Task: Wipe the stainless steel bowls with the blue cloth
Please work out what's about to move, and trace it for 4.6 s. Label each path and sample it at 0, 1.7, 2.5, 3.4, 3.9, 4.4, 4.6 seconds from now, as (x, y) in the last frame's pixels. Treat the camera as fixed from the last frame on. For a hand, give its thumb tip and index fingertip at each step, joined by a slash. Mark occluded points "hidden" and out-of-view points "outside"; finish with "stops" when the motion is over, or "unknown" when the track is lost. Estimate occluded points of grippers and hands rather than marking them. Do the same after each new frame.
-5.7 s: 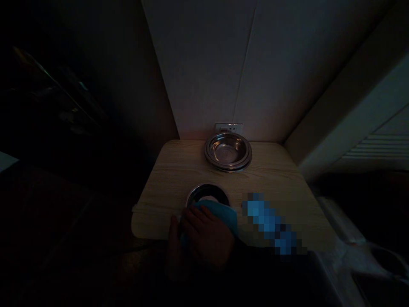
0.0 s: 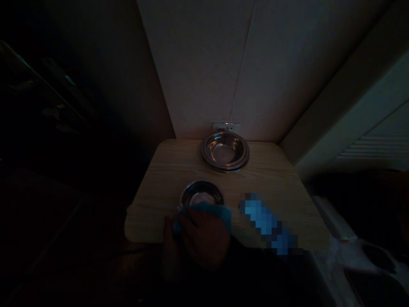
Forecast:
blue cloth: (207, 215) (217, 218) (224, 219) (221, 221) (226, 206) (222, 207) (227, 201)
small stainless steel bowl: (201, 203) (206, 209) (210, 211) (206, 211) (208, 212) stops
left hand: (174, 217)/(190, 214) (188, 229)/(187, 217) (189, 209)/(191, 206) (185, 212)/(187, 209) (190, 213)/(191, 208) stops
right hand: (181, 231)/(177, 214) (189, 237)/(186, 233) (203, 246)/(197, 241) (196, 245)/(190, 240) (201, 217)/(200, 208) (208, 230)/(199, 225) (206, 217)/(200, 209)

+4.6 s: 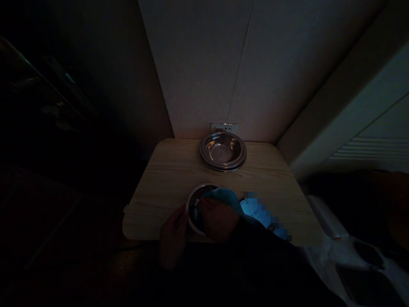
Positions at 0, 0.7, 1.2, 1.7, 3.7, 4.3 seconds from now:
blue cloth: (224, 200) (226, 201) (222, 205) (229, 208) (209, 214) (217, 214)
right hand: (203, 215)/(198, 206) (207, 211)/(203, 202) (207, 228)/(197, 223) (211, 222)/(208, 222) (188, 218)/(183, 209) (193, 221)/(187, 214)

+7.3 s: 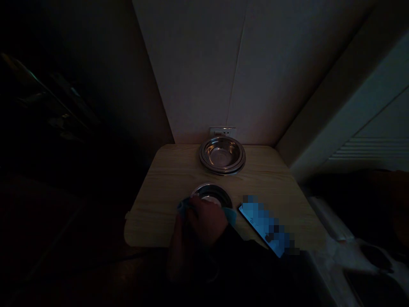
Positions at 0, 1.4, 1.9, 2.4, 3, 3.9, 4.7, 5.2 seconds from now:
blue cloth: (208, 211) (223, 220) (220, 221) (227, 209) (225, 208) (224, 206) (221, 199) (219, 193)
small stainless steel bowl: (211, 206) hidden hidden hidden (210, 218) (209, 215) (207, 215) (206, 218)
right hand: (190, 209)/(189, 207) (210, 248)/(203, 246) (204, 247)/(201, 247) (210, 218)/(209, 219) (206, 216)/(204, 213) (207, 215)/(206, 213) (199, 215)/(197, 199) (203, 204)/(196, 193)

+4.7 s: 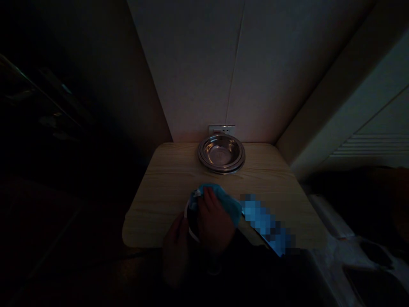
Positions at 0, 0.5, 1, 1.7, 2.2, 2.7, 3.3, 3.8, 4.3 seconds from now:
blue cloth: (220, 199) (218, 193) (214, 198) (214, 219) (211, 230) (211, 225) (211, 226) (210, 226) (202, 208)
small stainless steel bowl: (206, 215) (205, 218) (204, 224) (197, 213) (204, 211) (203, 210) (202, 209) (203, 212) (206, 211)
left hand: (187, 217)/(190, 212) (186, 217)/(189, 212) (185, 216)/(188, 212) (178, 217)/(180, 212) (178, 224)/(182, 217) (185, 236)/(187, 224) (183, 235)/(187, 223) (183, 237)/(186, 222) (187, 238)/(191, 222)
right hand: (198, 215)/(196, 199) (202, 204)/(194, 193) (198, 203)/(190, 201) (216, 237)/(209, 220) (197, 242)/(190, 232) (186, 232)/(184, 226) (189, 236)/(186, 227) (189, 236)/(185, 228) (195, 216)/(198, 209)

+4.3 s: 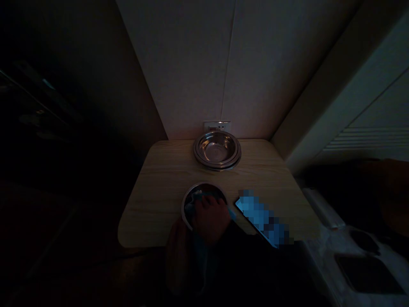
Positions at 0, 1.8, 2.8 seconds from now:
blue cloth: (199, 205) (206, 205) (215, 202)
left hand: (185, 235)/(189, 220) (185, 219)/(187, 211) (187, 217)/(189, 210)
right hand: (193, 213)/(195, 206) (198, 216)/(203, 221) (201, 210)/(205, 207)

